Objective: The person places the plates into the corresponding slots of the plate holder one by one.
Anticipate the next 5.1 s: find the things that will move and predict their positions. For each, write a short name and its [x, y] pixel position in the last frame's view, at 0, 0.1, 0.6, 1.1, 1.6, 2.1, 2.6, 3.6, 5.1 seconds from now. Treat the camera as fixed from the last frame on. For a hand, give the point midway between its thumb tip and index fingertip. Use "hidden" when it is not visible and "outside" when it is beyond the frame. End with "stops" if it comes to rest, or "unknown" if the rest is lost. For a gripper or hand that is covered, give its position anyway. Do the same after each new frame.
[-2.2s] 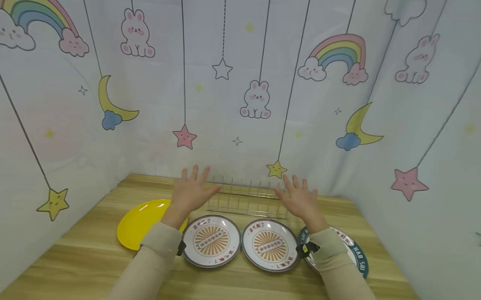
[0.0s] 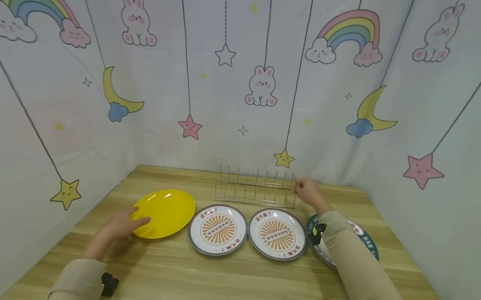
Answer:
yellow plate: [162, 213] [163, 213] [163, 212] [163, 209] [160, 207] [155, 192] [161, 181] [188, 166] [208, 162]
left hand: [141, 211] [141, 212] [140, 212] [137, 210] [132, 202] [129, 189] [136, 179] [168, 165] [193, 162]

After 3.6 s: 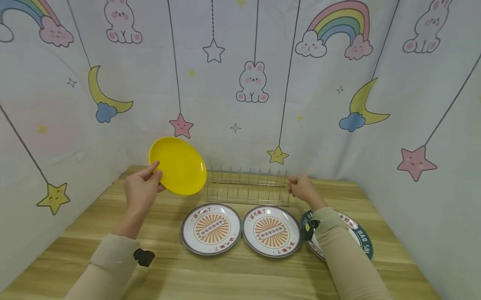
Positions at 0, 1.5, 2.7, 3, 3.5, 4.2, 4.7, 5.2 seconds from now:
yellow plate: [178, 166] [204, 158] [217, 164] stops
left hand: [158, 166] [183, 162] [203, 170] [202, 170] [204, 171] [202, 177] [194, 187] [189, 199]

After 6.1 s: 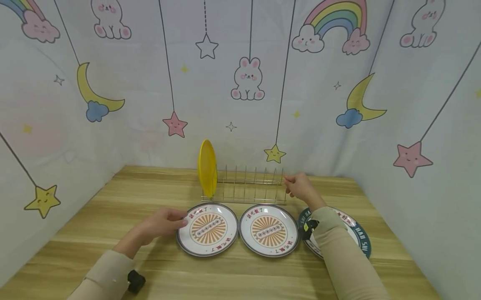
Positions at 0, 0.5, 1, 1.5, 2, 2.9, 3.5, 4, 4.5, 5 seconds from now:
white plate with orange sunburst: [207, 229] [208, 229] [211, 228] [210, 227] [201, 222] [197, 191] [200, 174] [206, 172] [213, 175] [215, 180]
left hand: [185, 217] [187, 216] [191, 216] [189, 211] [183, 197] [178, 171] [181, 159] [189, 159] [202, 165] [204, 170]

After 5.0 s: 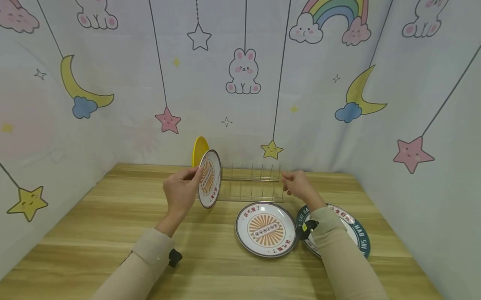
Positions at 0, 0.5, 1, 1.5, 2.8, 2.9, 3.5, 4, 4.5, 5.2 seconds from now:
white plate with orange sunburst: [210, 178] [211, 173] [212, 170] stops
left hand: [198, 168] [201, 170] [202, 175] [204, 182] [217, 196] [219, 197] [227, 205] [231, 212] [235, 215] [240, 219]

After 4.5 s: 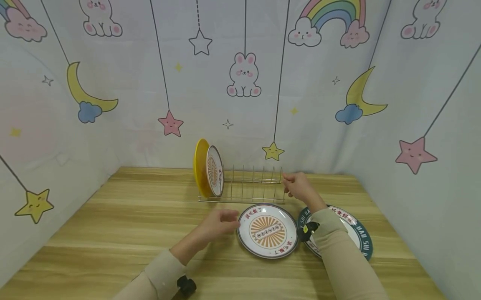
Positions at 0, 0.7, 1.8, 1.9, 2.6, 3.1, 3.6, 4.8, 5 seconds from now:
white plate with orange sunburst: [268, 231] [267, 231] [269, 230] [269, 230] [256, 224] [247, 220] [234, 215] [215, 184] [212, 181]
left hand: [236, 217] [241, 221] [247, 221] [247, 221] [235, 212] [227, 203] [215, 194] [191, 165] [191, 164]

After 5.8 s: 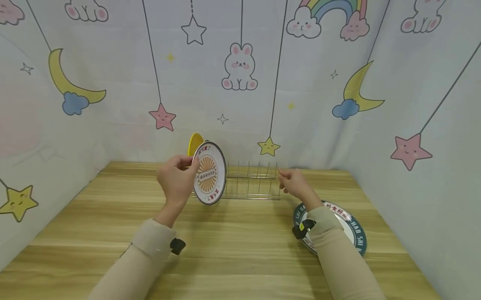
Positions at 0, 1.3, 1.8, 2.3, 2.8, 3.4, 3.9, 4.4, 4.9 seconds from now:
white plate with orange sunburst: [209, 172] [220, 178] [228, 174] [222, 179] stops
metal wire plate rack: [238, 180] [238, 180] [238, 180] [238, 180] [238, 183] [238, 189] [238, 194] [238, 196] [238, 199]
left hand: [193, 159] [211, 171] [215, 177] [213, 180] [200, 178] [171, 176] [172, 184] [178, 189] [183, 194]
right hand: [273, 173] [273, 172] [274, 173] [273, 176] [273, 181] [276, 185] [277, 189] [278, 195] [278, 194]

